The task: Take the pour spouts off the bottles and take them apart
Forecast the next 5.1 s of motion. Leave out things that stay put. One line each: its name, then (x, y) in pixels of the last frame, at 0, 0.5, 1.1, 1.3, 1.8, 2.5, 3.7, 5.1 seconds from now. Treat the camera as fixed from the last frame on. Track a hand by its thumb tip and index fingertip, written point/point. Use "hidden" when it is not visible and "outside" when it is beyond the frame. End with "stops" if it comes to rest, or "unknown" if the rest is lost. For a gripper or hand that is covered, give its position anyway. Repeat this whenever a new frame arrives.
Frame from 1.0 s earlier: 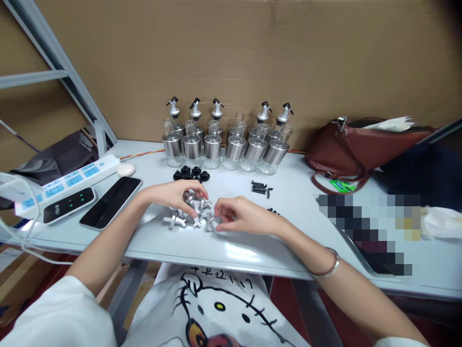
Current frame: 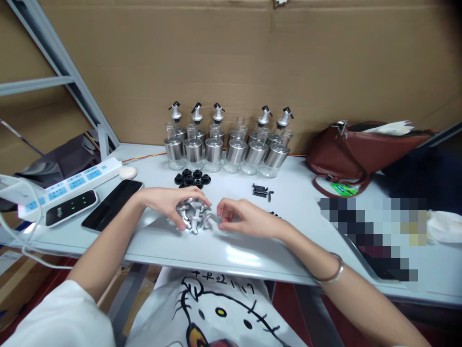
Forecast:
glass bottle with steel sleeve: (180, 139) (180, 139) (180, 139) (180, 139) (146, 127) (166, 148) (246, 220) (243, 227)
glass bottle with steel sleeve: (175, 150) (175, 150) (175, 150) (175, 150) (175, 150) (177, 142) (181, 131) (181, 131)
silver spout body: (176, 114) (176, 114) (176, 114) (176, 114) (137, 84) (157, 107) (264, 185) (260, 193)
black spout lever: (174, 105) (174, 105) (174, 105) (174, 105) (134, 73) (154, 98) (270, 171) (265, 182)
left hand: (185, 234)/(210, 208) (196, 190)/(200, 183) (163, 110)/(165, 117) (169, 100)/(180, 121) (152, 105)/(152, 93) (170, 123)/(167, 124) (261, 204)/(253, 206) (257, 203)/(266, 190)
right hand: (218, 229)/(217, 220) (221, 212)/(220, 203) (229, 194)/(229, 189) (232, 190)/(231, 187) (242, 179)/(239, 178) (243, 179)/(241, 178) (279, 177)/(261, 173) (263, 209)/(247, 181)

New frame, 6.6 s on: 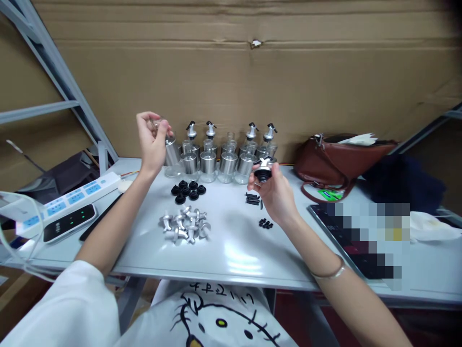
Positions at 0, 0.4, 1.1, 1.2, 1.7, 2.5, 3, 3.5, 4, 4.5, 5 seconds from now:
glass bottle with steel sleeve: (170, 154) (174, 164) stops
silver spout body: (263, 167) (259, 173) (245, 181) (239, 186) (227, 200) (217, 207) (218, 208) (221, 207) (222, 208) (217, 211) (222, 218)
black spout lever: (266, 159) (261, 165) (250, 174) (245, 179) (236, 191) (228, 206) (230, 205) (231, 201) (230, 202) (224, 204) (224, 204)
black rubber stopper: (263, 175) (259, 181) (240, 188) (233, 194) (221, 203) (213, 207) (209, 210) (214, 211) (214, 212) hidden hidden
left hand: (166, 120)/(159, 121) (175, 141)/(167, 141) (191, 163)/(184, 155) (217, 190)/(209, 180) (229, 208)/(216, 207) (226, 213)/(218, 205) (224, 212)/(212, 209) (226, 209)/(214, 209) (227, 214)/(214, 210) (228, 216)/(213, 212) (232, 225)/(214, 222)
right hand: (275, 162)/(255, 170) (267, 169)/(252, 175) (245, 184)/(241, 181) (238, 192)/(237, 185) (228, 198)/(230, 189) (225, 210)/(221, 205) (219, 216)/(233, 210) (224, 209)/(232, 207) (227, 208)/(234, 210) (222, 212)/(224, 205) (225, 213)/(218, 201)

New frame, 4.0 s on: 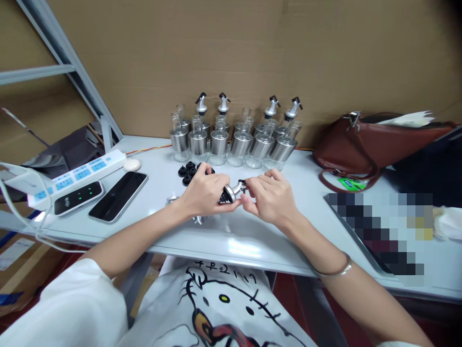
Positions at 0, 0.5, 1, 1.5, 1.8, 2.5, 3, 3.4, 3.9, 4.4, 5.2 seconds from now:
silver spout body: (233, 192) (228, 194) (233, 202) (236, 210) (232, 202) (222, 192) stops
black spout lever: (243, 186) (235, 188) (237, 188) (240, 194) (272, 171) (266, 181) stops
small black spout cap: hidden hidden hidden hidden (235, 187) (221, 177) stops
left hand: (239, 198)/(224, 194) (239, 201)/(223, 196) (243, 210)/(223, 206) (247, 223)/(226, 215) (240, 215)/(224, 204) (231, 202)/(216, 195) stops
right hand: (239, 192)/(246, 194) (234, 196)/(236, 189) (237, 197)/(230, 183) (243, 206)/(233, 195) (285, 174)/(266, 177) (269, 173)/(268, 182) (266, 178)/(263, 180) (266, 180)/(265, 181) (265, 183)/(263, 179) (278, 180)/(273, 179) (280, 182)/(281, 186)

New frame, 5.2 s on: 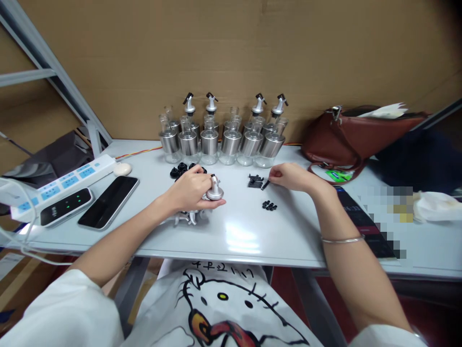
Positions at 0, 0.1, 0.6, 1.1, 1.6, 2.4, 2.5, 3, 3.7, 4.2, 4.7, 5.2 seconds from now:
silver spout body: (214, 191) (214, 191) (214, 191) (215, 197) (222, 200) (227, 196) (229, 197) (224, 192) (223, 192) (222, 191) (226, 195) (227, 188)
small black spout cap: (213, 175) (213, 175) (213, 175) (217, 183) (227, 187) (236, 184) (238, 184) (240, 171) (266, 192) (265, 202) hidden hidden
black rubber stopper: hidden hidden hidden hidden (215, 205) hidden hidden hidden hidden hidden (216, 196) (220, 188)
left hand: (224, 202)/(209, 194) (224, 201)/(209, 194) (223, 202)/(209, 194) (220, 205)/(208, 202) (228, 213)/(216, 201) (230, 209)/(221, 200) (230, 207)/(221, 206) (229, 204)/(218, 197) (227, 206)/(217, 194) (227, 206)/(217, 193) (229, 210)/(219, 194) (226, 198)/(219, 187)
right hand: (271, 178)/(272, 182) (270, 178)/(271, 182) (268, 179)/(266, 182) (257, 162)/(252, 165) (229, 188)/(224, 192) (238, 184)/(236, 194) (240, 184)/(236, 193) (244, 173)/(234, 171) (269, 192)/(267, 196) (265, 199)/(268, 205) (227, 196)/(232, 193) (229, 186)/(229, 194)

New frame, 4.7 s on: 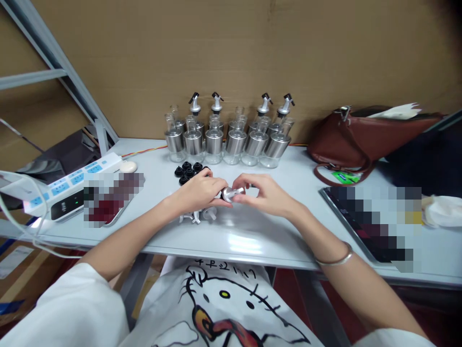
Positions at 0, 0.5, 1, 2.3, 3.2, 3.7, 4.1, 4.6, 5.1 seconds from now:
silver spout body: (230, 194) (232, 187) (232, 184) (240, 186) (231, 182) (230, 181) (235, 180) (236, 171) (235, 173)
black rubber stopper: (220, 195) (225, 187) (227, 184) (231, 185) (224, 180) (223, 178) (214, 172) (210, 164) (206, 172)
left hand: (234, 209)/(223, 193) (231, 197)/(223, 186) (229, 180)/(223, 191) (231, 188)/(229, 184) (224, 178)/(218, 184) (223, 171)/(210, 184) (220, 164)/(204, 181) (209, 168)/(208, 165) (206, 173)/(206, 171)
right hand: (231, 195)/(236, 192) (234, 186)/(233, 194) (235, 189)/(231, 190) (238, 179)/(241, 198) (231, 184)/(232, 195) (232, 187)/(228, 181) (243, 185)/(231, 181) (244, 175)/(237, 172) (242, 175)/(236, 173)

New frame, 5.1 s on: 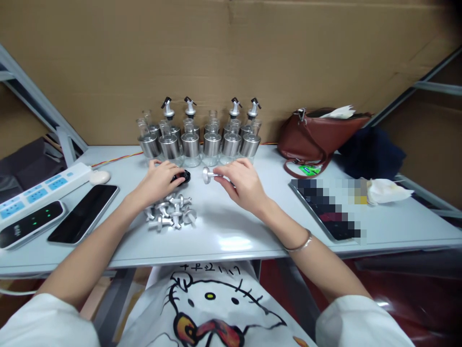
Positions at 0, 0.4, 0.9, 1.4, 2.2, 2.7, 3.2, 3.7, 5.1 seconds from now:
silver spout body: (208, 175) (206, 180) (203, 191) (201, 207) (193, 209) (193, 209) hidden hidden hidden
steel-sleeved glass bottle with pour spout: (233, 127) (233, 127) (233, 127) (233, 127) (233, 127) (233, 127) (233, 127) (231, 129) (225, 201)
left hand: (184, 177)/(185, 175) (185, 180)/(186, 178) (184, 179)/(186, 180) (185, 181)/(187, 178) (185, 182)/(185, 184) (185, 181)/(185, 184) (184, 181)/(185, 183) (185, 179)/(185, 183) (240, 217)/(232, 182)
right hand: (215, 177)/(211, 175) (214, 178)/(208, 177) (211, 188)/(206, 189) (208, 204)/(202, 200) (205, 214)/(196, 208) (209, 190)/(202, 188) (237, 101)/(235, 95) (235, 105)/(227, 101) (217, 174)/(224, 164)

